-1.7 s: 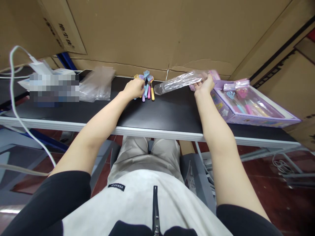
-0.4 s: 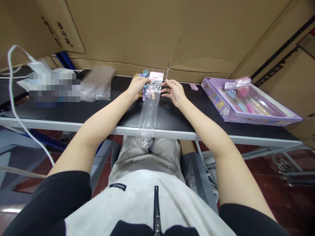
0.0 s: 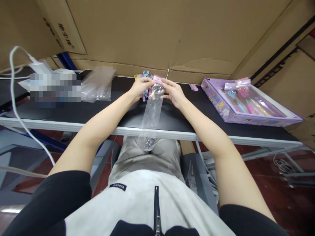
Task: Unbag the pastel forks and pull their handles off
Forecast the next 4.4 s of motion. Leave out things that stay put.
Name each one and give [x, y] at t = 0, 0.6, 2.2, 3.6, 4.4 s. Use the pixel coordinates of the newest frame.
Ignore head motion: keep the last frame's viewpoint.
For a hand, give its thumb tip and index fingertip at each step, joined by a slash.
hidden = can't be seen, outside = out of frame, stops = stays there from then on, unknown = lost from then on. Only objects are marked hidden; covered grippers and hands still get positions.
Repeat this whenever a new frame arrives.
clear plastic sleeve: [152, 113] [141, 114] [141, 102] stops
pink header card: [158, 80] [160, 83] hidden [192, 86] [191, 86]
left hand: [155, 83]/[154, 85] [153, 85]/[153, 87] [142, 78]/[140, 73] [142, 80]/[142, 75] [143, 80]/[142, 75]
right hand: [160, 82]/[159, 79] [162, 81]/[165, 83] unknown

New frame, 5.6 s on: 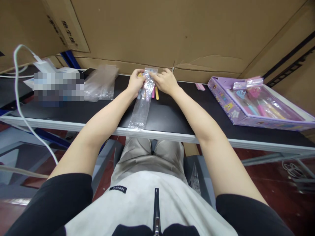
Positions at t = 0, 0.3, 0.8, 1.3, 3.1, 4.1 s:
clear plastic sleeve: [143, 101] [147, 93] [154, 76] [146, 67] hidden [97, 83]
left hand: [148, 75]/[145, 72] [159, 85]/[152, 69] [154, 88]/[156, 74] [150, 80]/[149, 65] unknown
right hand: [155, 80]/[149, 71] [165, 74]/[162, 67] [174, 76]/[175, 62] [168, 84]/[166, 84] [171, 91]/[169, 91] [171, 92]/[168, 91]

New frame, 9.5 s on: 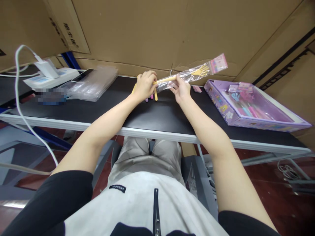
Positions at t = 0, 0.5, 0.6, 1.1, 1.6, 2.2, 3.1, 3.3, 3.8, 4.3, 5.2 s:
yellow hand-shaped fork: [181, 76] [173, 80] [169, 80] [161, 70] [140, 76] [138, 82] [136, 85] stops
clear plastic sleeve: [190, 75] [182, 80] [178, 81] [198, 76] [195, 77] [185, 79] [166, 117] [158, 116] [155, 116] [157, 117] [141, 117]
pink header card: [219, 64] [207, 74] [202, 76] [224, 84] [222, 82] [214, 76] [161, 80] [160, 80] [161, 81] [163, 83] [161, 85]
left hand: [156, 85]/[158, 81] [151, 83]/[153, 81] [150, 82]/[151, 81] [147, 70]/[143, 70] [147, 74]/[142, 72] [151, 89]/[149, 89] [159, 83]/[157, 88] [158, 84]/[155, 87] stops
right hand: [176, 69]/[175, 77] [185, 68]/[180, 76] [193, 70]/[185, 75] [220, 83]/[218, 81] [218, 80]/[214, 78] [209, 74]/[205, 74] [160, 81]/[166, 84] [158, 81]/[159, 82] [163, 84]/[164, 76] [164, 81]/[166, 79] [163, 80]/[166, 82]

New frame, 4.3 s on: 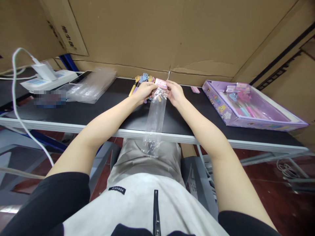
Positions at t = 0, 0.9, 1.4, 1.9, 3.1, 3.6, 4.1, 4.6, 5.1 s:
clear plastic sleeve: [156, 118] [140, 118] [141, 115] [141, 113] [144, 109] stops
pink header card: [161, 84] [159, 86] [157, 83] [155, 82] [197, 82] [196, 87] [193, 87] stops
right hand: [162, 82]/[164, 80] [162, 81]/[164, 83] [159, 78]/[163, 82] [157, 80]/[160, 83] [206, 83]/[203, 82] [202, 86]/[198, 85] [193, 90]/[200, 88] [192, 90]/[197, 87] [194, 85]/[199, 85]

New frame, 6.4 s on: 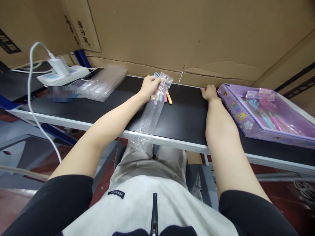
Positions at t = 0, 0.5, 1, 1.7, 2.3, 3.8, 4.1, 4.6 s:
clear plastic sleeve: [152, 113] [152, 112] [152, 113] [152, 112] [156, 102] [108, 81] stops
left hand: [159, 81]/[158, 83] [159, 82]/[157, 83] [159, 82]/[157, 84] [159, 82]/[158, 84] [172, 94]/[170, 79] [113, 81]/[100, 72] [118, 79]/[107, 73] [122, 77]/[104, 66]
right hand: [201, 89]/[205, 88] [204, 90]/[205, 88] [203, 90]/[204, 89] [181, 84]/[178, 74] [180, 82]/[179, 72] [176, 96]/[174, 92] stops

